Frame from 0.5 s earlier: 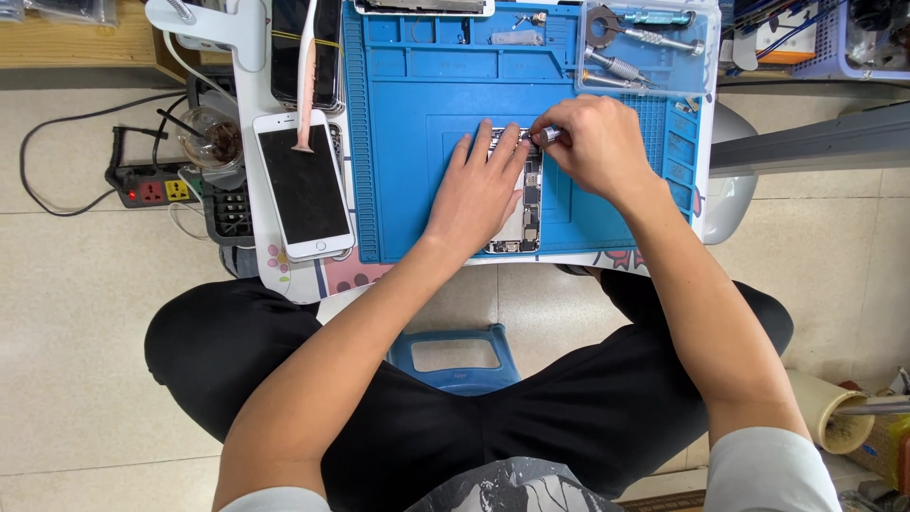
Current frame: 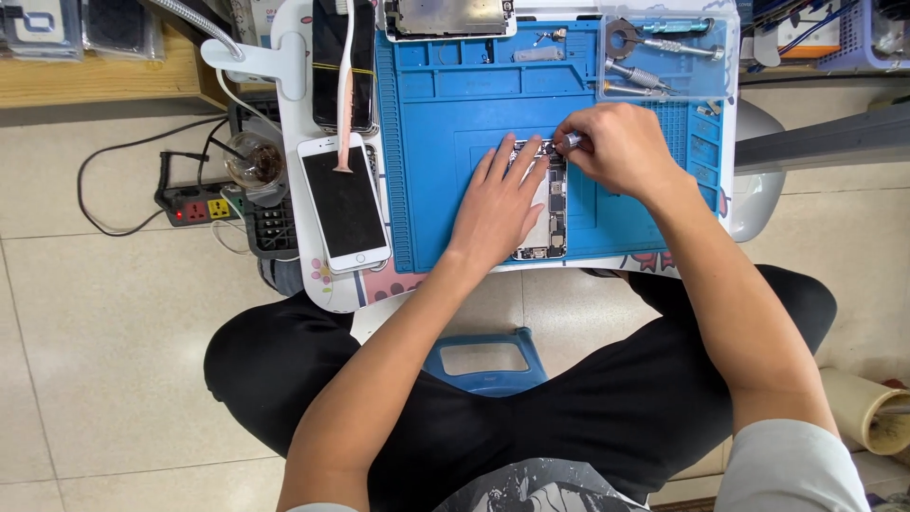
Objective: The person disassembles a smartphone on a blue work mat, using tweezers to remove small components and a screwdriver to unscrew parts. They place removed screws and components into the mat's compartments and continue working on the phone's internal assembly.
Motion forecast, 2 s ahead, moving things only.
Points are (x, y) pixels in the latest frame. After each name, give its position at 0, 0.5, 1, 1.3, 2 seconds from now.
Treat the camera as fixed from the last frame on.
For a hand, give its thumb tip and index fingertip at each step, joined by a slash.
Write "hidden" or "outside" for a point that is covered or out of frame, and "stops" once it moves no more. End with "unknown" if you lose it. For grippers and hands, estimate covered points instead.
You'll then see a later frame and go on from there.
silver precision screwdriver: (569, 142) (563, 139) (705, 66) (719, 50) (683, 47)
left hand: (541, 206)/(546, 162) (533, 212)/(543, 160) (548, 184)/(547, 142) (540, 185)/(529, 121) (526, 187)/(529, 140)
right hand: (568, 148)/(565, 135) (570, 143)/(561, 136) (680, 68)/(700, 96) (713, 43)/(707, 40) (672, 80)/(668, 73)

